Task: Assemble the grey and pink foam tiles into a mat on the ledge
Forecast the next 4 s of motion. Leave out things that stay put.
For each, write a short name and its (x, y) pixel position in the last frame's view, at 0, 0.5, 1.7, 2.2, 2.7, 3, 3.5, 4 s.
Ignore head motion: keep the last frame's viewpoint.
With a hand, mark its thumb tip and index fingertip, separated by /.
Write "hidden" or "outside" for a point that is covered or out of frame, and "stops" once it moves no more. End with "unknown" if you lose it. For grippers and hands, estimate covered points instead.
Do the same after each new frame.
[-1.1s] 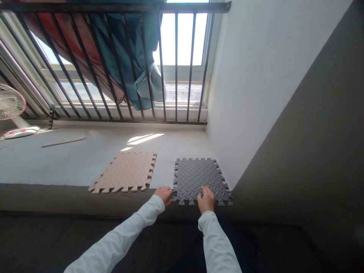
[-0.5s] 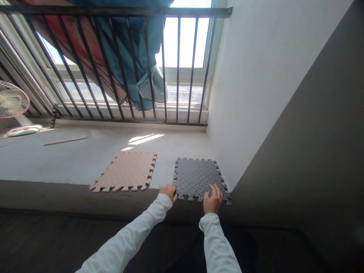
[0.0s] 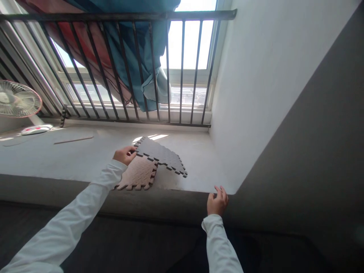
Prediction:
grey foam puzzle tile: (161, 155) (136, 169) (132, 167) stops
left hand: (135, 153)/(136, 151) (110, 175)/(116, 170) (151, 182)/(154, 180) (151, 183)/(155, 183) (150, 184)/(155, 182) (148, 187)/(150, 182) (149, 185)/(146, 184) (150, 185)/(147, 184)
right hand: (214, 194)/(214, 187) (210, 193)/(209, 186) (209, 194)/(207, 188) stops

